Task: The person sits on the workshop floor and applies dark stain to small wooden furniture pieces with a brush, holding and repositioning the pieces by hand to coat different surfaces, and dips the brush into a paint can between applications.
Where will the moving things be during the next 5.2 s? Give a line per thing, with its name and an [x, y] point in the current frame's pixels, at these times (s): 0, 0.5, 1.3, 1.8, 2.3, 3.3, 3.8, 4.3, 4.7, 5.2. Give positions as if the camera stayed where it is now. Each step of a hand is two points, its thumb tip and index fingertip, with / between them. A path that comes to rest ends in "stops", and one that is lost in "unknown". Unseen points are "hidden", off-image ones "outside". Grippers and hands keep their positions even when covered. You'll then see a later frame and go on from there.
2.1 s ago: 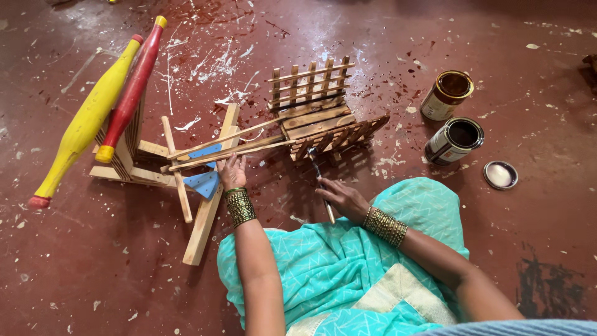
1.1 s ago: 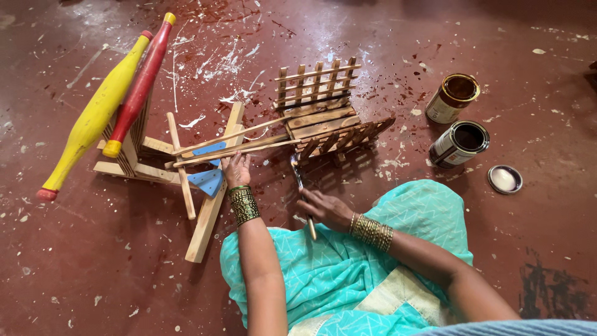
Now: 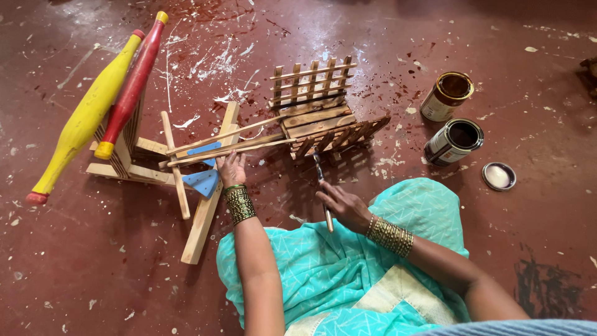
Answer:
wooden-handled paintbrush: [323, 190] [318, 188] [320, 188] [338, 184] [340, 180] [349, 172] [348, 174] [365, 167] stops
right hand: [330, 205]/[319, 191] [324, 203]/[314, 190] [329, 208]/[318, 193] [345, 197]/[333, 184] [344, 191]/[334, 180] [348, 181]/[342, 171] [351, 185]/[343, 174] [370, 179]/[359, 166] stops

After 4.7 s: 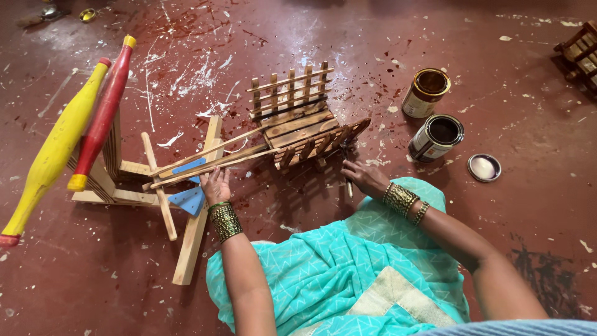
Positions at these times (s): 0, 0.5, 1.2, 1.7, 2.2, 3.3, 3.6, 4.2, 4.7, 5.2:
wooden-handled paintbrush: [347, 170] [350, 170] [353, 168] [379, 154] [378, 156] [374, 154] [375, 153] [353, 163] [358, 160] [327, 194]
right hand: [353, 177]/[340, 168] [357, 178]/[343, 167] [359, 178]/[348, 168] [380, 163]/[375, 155] [382, 166]/[376, 159] [378, 162]/[371, 156] [380, 162]/[372, 157] [354, 167]/[349, 159] [364, 159]/[359, 154] [333, 202]/[324, 194]

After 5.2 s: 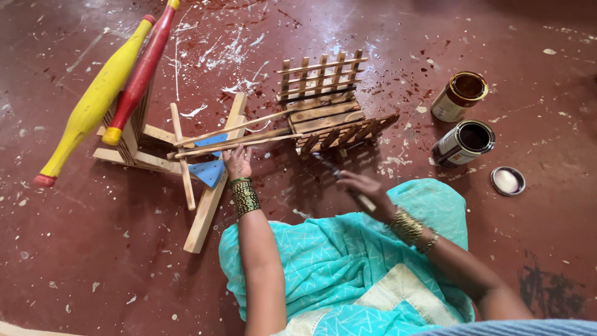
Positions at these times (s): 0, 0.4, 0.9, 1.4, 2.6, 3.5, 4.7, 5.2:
wooden-handled paintbrush: [344, 181] [323, 186] [337, 184] [387, 166] [483, 140] [549, 163] [494, 153] [542, 151]
left hand: [240, 138]/[223, 131] [242, 138]/[225, 130] [242, 136]/[223, 128] [235, 133]/[225, 131] [211, 141]/[218, 140] [273, 161]/[269, 176] [358, 218]/[355, 222] [265, 148]/[271, 142]
right hand: [349, 190]/[342, 180] [332, 203]/[320, 190] [341, 196]/[334, 185] [389, 176]/[387, 164] [493, 150]/[490, 138] [557, 172]/[563, 165] [485, 153]/[490, 148] [544, 152]/[551, 147]

